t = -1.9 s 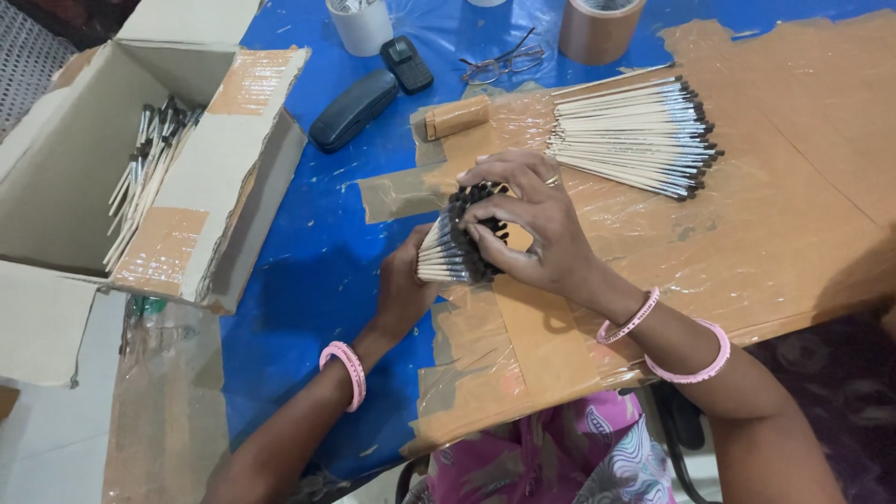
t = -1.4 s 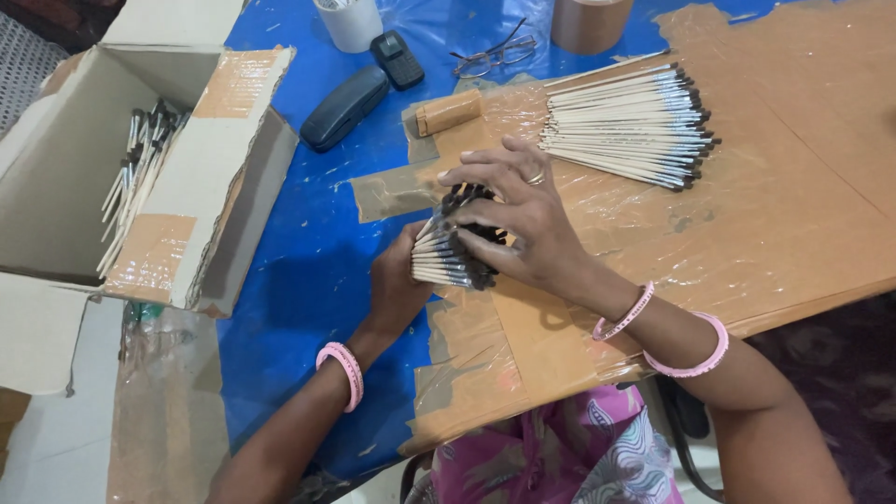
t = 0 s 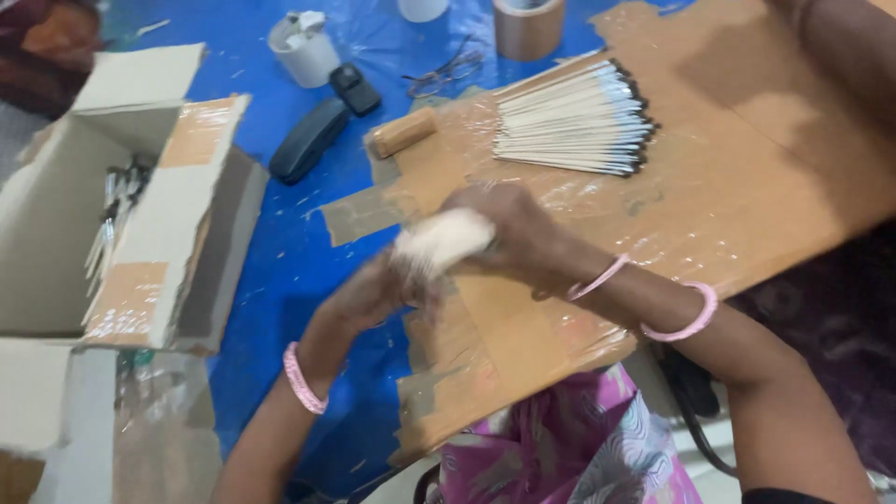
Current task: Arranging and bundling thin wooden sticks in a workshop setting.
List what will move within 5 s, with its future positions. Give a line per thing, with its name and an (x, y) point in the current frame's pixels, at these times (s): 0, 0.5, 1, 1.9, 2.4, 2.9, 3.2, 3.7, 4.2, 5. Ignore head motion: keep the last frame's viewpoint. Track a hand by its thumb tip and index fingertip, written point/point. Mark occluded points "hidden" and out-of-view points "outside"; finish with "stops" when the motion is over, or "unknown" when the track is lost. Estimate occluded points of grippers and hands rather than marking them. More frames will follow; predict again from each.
bundle of thin wooden brushes: (440, 249) (560, 167) (541, 167) (536, 172) (541, 171) (534, 167) (530, 167) (548, 185) (442, 116) (551, 307)
rolled wad of brown tape with strip: (402, 133) (402, 133) (402, 133) (402, 133) (402, 133) (402, 133) (402, 133) (397, 116) (387, 105) (396, 104)
small bunch of wooden brushes: hidden hidden hidden (496, 138) (483, 160) hidden hidden hidden hidden hidden
left hand: (402, 242)/(443, 260) (580, 222)/(566, 181) (565, 206)/(549, 169) (495, 146)/(501, 124) (483, 144)/(487, 132) outside outside (403, 131)/(395, 101) (390, 122)/(377, 93) (387, 122)/(380, 93)
right hand: (437, 261)/(429, 230) (526, 169)/(546, 139) (510, 157)/(532, 133) (504, 159)/(506, 135) (513, 155)/(517, 131) (496, 148)/(505, 136) (499, 158)/(506, 142) (525, 175)/(527, 169) (421, 100)/(423, 90) (559, 324)/(568, 314)

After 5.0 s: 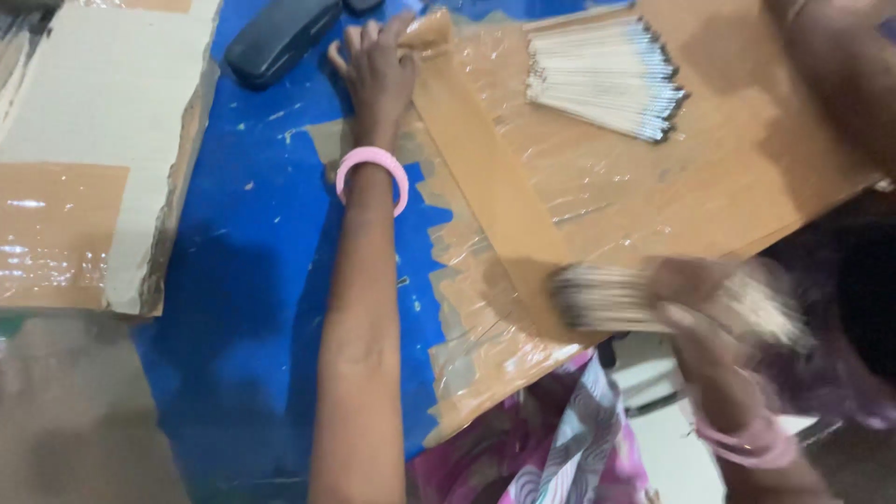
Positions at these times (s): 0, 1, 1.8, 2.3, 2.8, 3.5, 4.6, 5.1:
bundle of thin wooden brushes: (672, 301) (651, 292) (662, 363) (649, 259) (637, 252) (673, 367) (715, 366) (446, 21)
rolled wad of brown tape with strip: (423, 32) (427, 27) (426, 28) (425, 40) (432, 50) (430, 29) (420, 29) (405, 27)
left hand: (407, 53)/(407, 13) (410, 46)/(407, 9) (409, 49)/(400, 13) (413, 56)/(400, 31) (412, 48)/(402, 39) (413, 42)/(401, 11) stops
right hand: (684, 321)/(698, 310) (641, 301)/(672, 290) (633, 371)/(639, 338) (632, 234)/(648, 221) (597, 239)/(608, 228) (731, 283)/(711, 272) (572, 308)/(569, 285) outside

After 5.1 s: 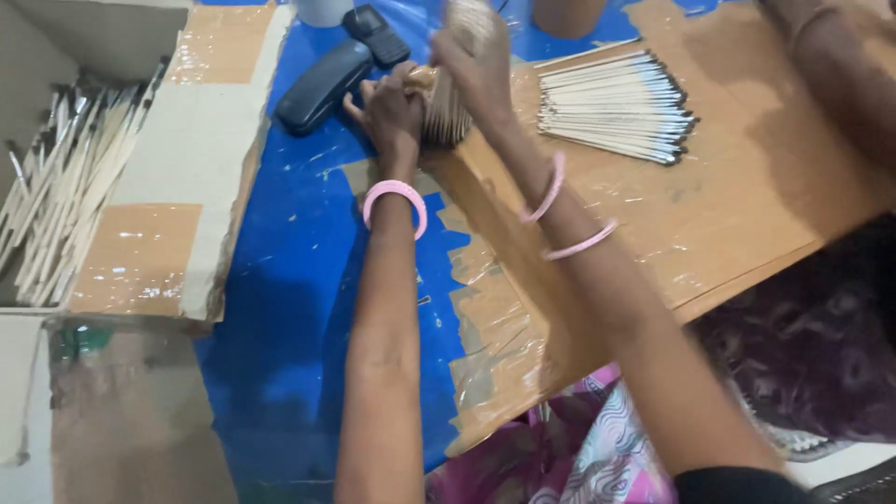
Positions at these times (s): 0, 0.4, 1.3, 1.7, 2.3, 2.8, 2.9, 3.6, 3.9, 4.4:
bundle of thin wooden brushes: (456, 77) (676, 405) (661, 311) (445, 101) (666, 318) (350, 184) (312, 229) (327, 233) stops
rolled wad of brown tape with strip: (420, 80) (431, 81) (431, 85) (413, 95) (422, 77) (434, 82) (438, 81) (435, 80) (456, 117) (561, 261)
left hand: (414, 91)/(413, 66) (415, 92)/(407, 63) (422, 94)/(412, 73) (409, 108)/(404, 79) (406, 92)/(400, 66) (426, 96)/(413, 62) (429, 99)/(416, 65) (436, 95)/(422, 64) (458, 149)/(443, 135) (543, 284)/(536, 234)
right hand: (431, 54)/(441, 44) (677, 426)/(685, 418) (654, 315)/(674, 304) (423, 65)/(429, 62) (645, 341)/(645, 338) (322, 224)/(302, 219) (309, 289)/(277, 273) (531, 186)/(546, 185) (521, 184)/(521, 169) (605, 296)/(598, 287)

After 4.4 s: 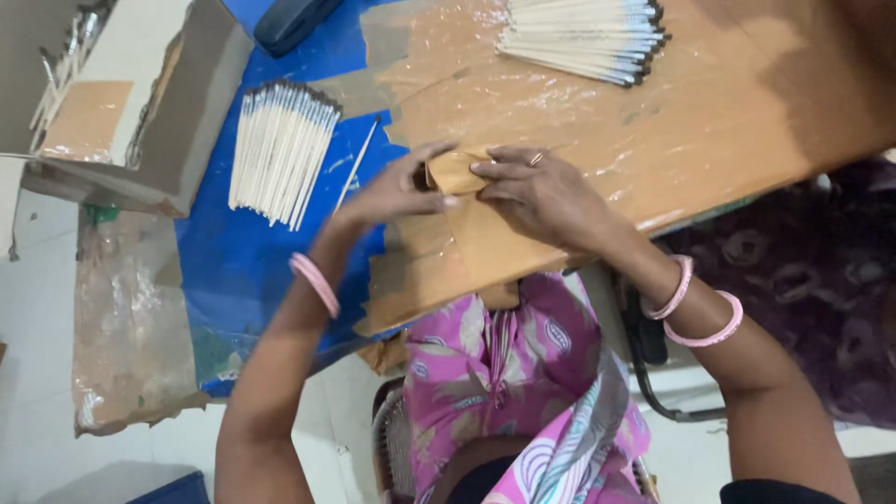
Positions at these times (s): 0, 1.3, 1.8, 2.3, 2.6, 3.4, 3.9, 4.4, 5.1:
bundle of thin wooden brushes: (581, 35) (581, 35) (581, 35) (581, 35) (570, 18) (501, 74) outside (614, 306) outside
rolled wad of brown tape with strip: (459, 171) outside outside outside outside outside outside outside outside
roll of brown packing tape: (500, 295) (525, 363) hidden hidden hidden hidden hidden hidden hidden
left hand: (449, 196)/(450, 149) (441, 55)/(426, 35) (436, 22)/(413, 0) (427, 16)/outside (417, 5)/outside (422, 6)/outside (422, 7)/outside outside outside
right hand: (492, 205)/(485, 196) (573, 423)/(549, 394) (576, 367)/(572, 358) (510, 195)/(489, 198) outside (497, 15)/(509, 1) outside (550, 216)/(549, 196) outside

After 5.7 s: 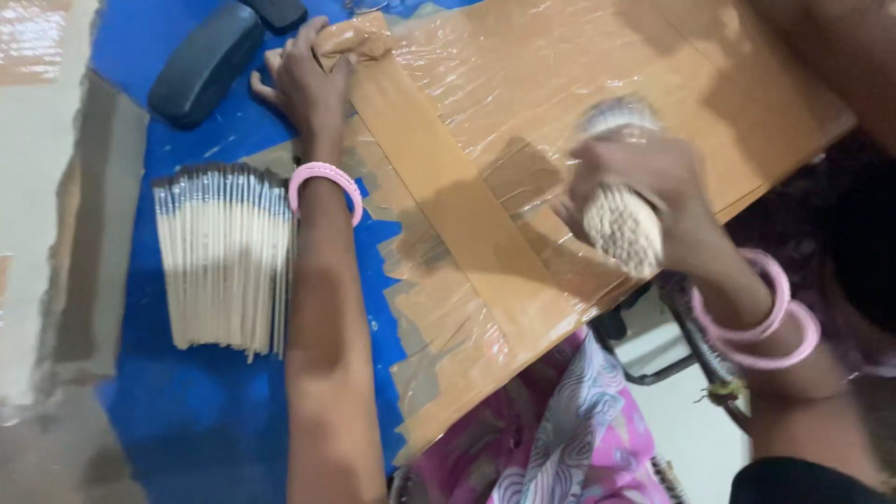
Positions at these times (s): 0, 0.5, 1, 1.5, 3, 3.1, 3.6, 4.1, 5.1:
bundle of thin wooden brushes: (622, 189) (651, 246) (561, 73) (563, 85) (672, 72) (672, 72) (672, 72) (672, 72) (505, 127)
rolled wad of brown tape with strip: (353, 38) (337, 37) (356, 25) (447, 31) (447, 31) (447, 31) (447, 31) (447, 31) (380, 16)
small bunch of wooden brushes: hidden hidden hidden hidden (328, 222) (309, 213) outside hidden hidden
left hand: (348, 59)/(318, 21) (338, 58)/(308, 22) (339, 58)/(312, 19) (361, 40)/outside (300, 256)/(300, 258) (287, 255)/(286, 247) outside (381, 267)/(362, 206) (387, 50)/(359, 6)
right hand: (552, 297)/(541, 267) (589, 256)/(615, 249) (485, 116)/(493, 51) (506, 72)/(509, 71) (498, 144)/(501, 131) (503, 142)/(504, 131) (501, 105)/(499, 91) (494, 69)/(485, 29) (482, 129)/(478, 98)

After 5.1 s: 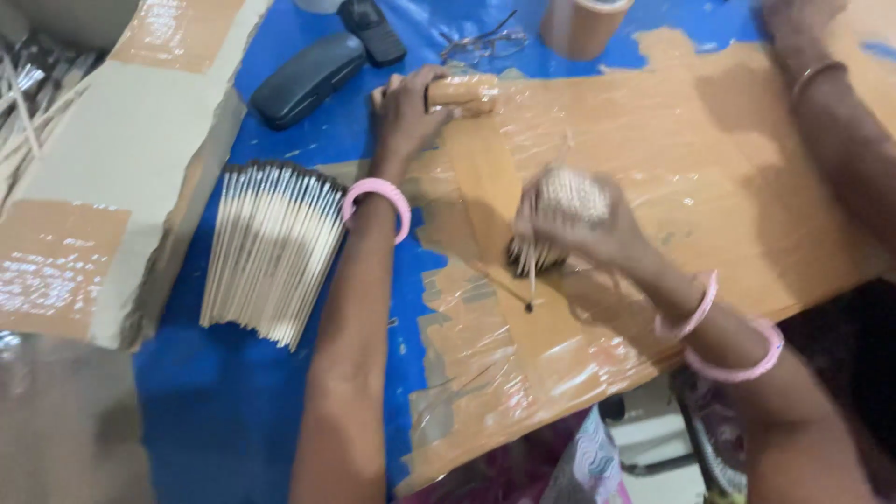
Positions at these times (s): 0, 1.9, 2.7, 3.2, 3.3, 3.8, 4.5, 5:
bundle of thin wooden brushes: (557, 221) (596, 257) (692, 381) (468, 88) (469, 125) (625, 338) (716, 343) (517, 181)
rolled wad of brown tape with strip: (462, 92) (448, 87) (441, 89) (428, 85) (435, 89) (451, 98) (442, 110) (442, 93)
left hand: (458, 118)/(444, 77) (449, 105)/(435, 69) (430, 104)/(416, 75) (418, 99)/(417, 72) (425, 105)/(421, 69) (428, 106)/(420, 74) (423, 109)/(409, 95) (422, 98)/(414, 78)
right hand: (533, 214)/(536, 186) (622, 215)/(611, 196) (642, 440)/(637, 425) (431, 72)/(442, 64) (449, 99)/(455, 96) (616, 343)/(635, 327) (628, 338)/(652, 328) (491, 150)/(507, 127)

